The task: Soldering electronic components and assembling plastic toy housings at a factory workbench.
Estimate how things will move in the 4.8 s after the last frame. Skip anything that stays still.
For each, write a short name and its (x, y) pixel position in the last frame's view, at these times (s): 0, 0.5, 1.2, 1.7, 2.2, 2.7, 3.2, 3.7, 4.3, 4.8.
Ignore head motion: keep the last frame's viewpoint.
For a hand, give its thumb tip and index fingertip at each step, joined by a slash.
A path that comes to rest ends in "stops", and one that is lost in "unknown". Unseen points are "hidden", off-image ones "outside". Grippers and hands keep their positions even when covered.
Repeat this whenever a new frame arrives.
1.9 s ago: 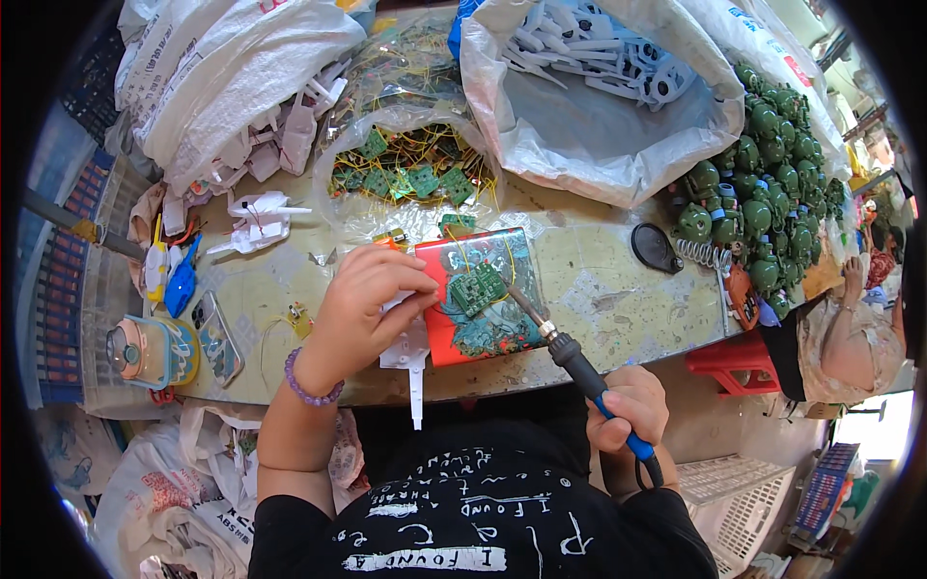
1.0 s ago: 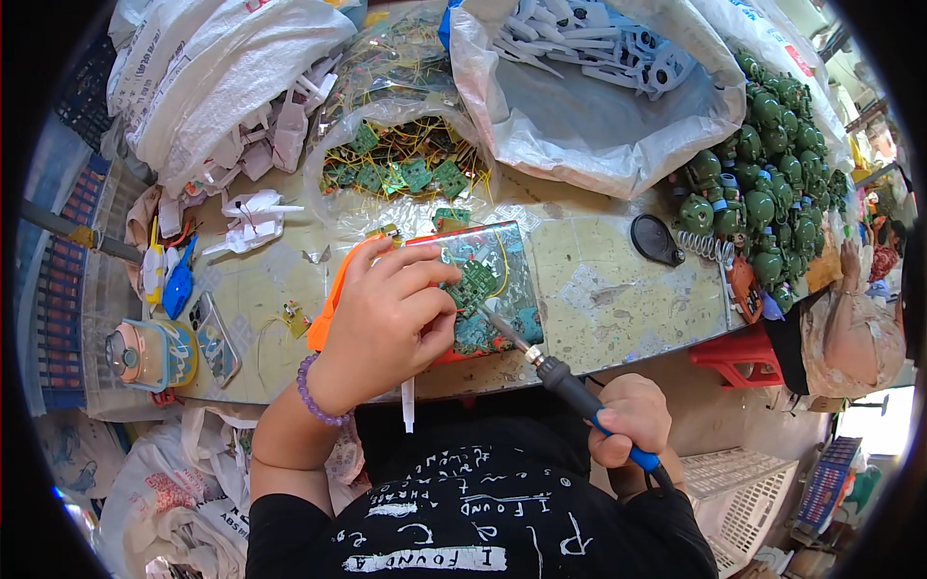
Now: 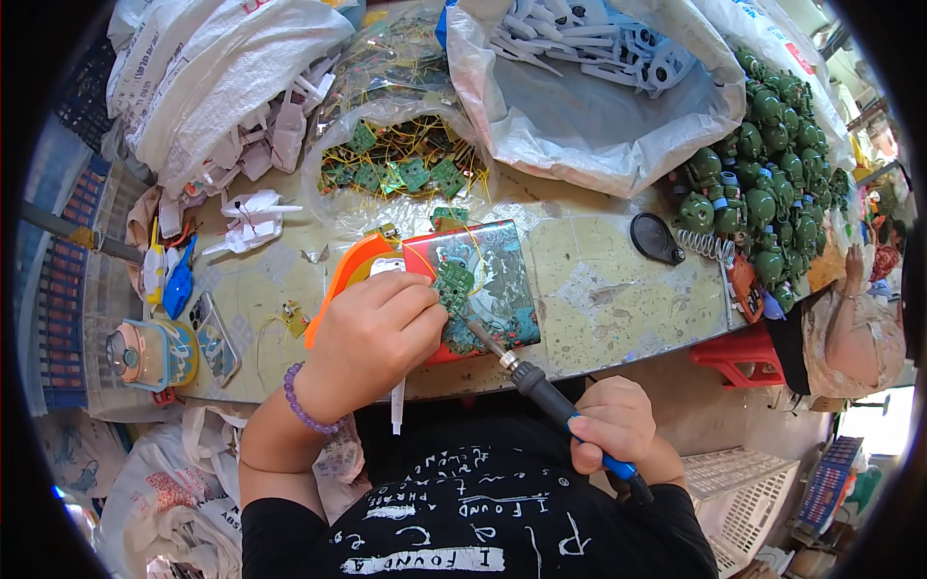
blue and black soldering iron: (552, 401) (544, 399) (540, 402) (535, 405) (555, 397) (807, 316) (723, 252) stops
right hand: (568, 445)/(573, 423) (558, 444)/(561, 422) (552, 447)/(554, 430) (548, 446)/(550, 430) (570, 442)/(576, 425) (842, 329)/(823, 324) (762, 237)/(744, 248) (671, 253)/(676, 247) (525, 60)/(521, 49) (626, 77)/(628, 76)

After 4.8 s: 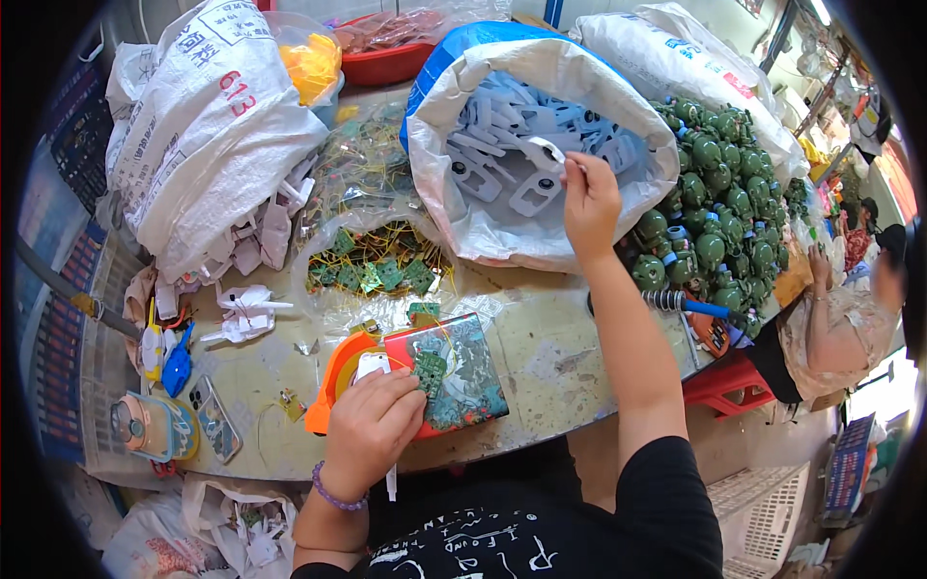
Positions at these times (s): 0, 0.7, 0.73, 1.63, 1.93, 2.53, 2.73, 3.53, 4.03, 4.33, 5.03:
blue and black soldering iron: (678, 303) (678, 303) (678, 303) (678, 303) (678, 303) (678, 303) (678, 303) (678, 303) (678, 303) (678, 303) (735, 366)
green circuit board with yellow wires: (429, 372) (429, 371) (426, 371) (360, 388) (360, 389) (360, 392) (360, 393) hidden hidden hidden hidden
white toy housing with speaker: (545, 155) (473, 353) (471, 352) (463, 384) (463, 384) (455, 354) (448, 343) (442, 386) stops
left hand: (419, 409)/(420, 396) (439, 394)/(421, 352) (437, 394)/(419, 351) (370, 408)/(348, 359) (381, 388)/(375, 352) (375, 380)/(375, 361) (354, 372)/(351, 356) (422, 391)/(422, 382) (424, 391)/(425, 382) (412, 392)/(414, 381) (416, 389)/(418, 380)
right hand: (567, 164)/(569, 162) (483, 444)/(494, 432) (483, 442)/(493, 432) (420, 373)/(405, 359) (399, 383)/(390, 369) (440, 384)/(453, 349) (461, 395)/(461, 371) (495, 382)/(478, 373) (500, 385)/(484, 375) (634, 347)/(645, 338) (769, 407)/(765, 398)

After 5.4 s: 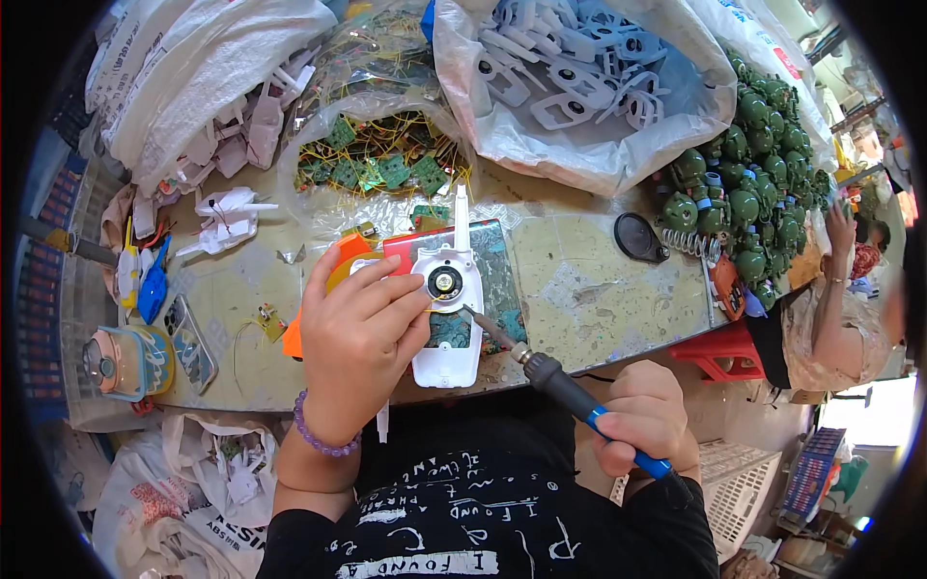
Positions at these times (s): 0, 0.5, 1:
blue and black soldering iron: (568, 394) (548, 383) (539, 382)
right hand: (595, 454)/(604, 421) (565, 445)/(577, 417) (558, 443)/(568, 416)

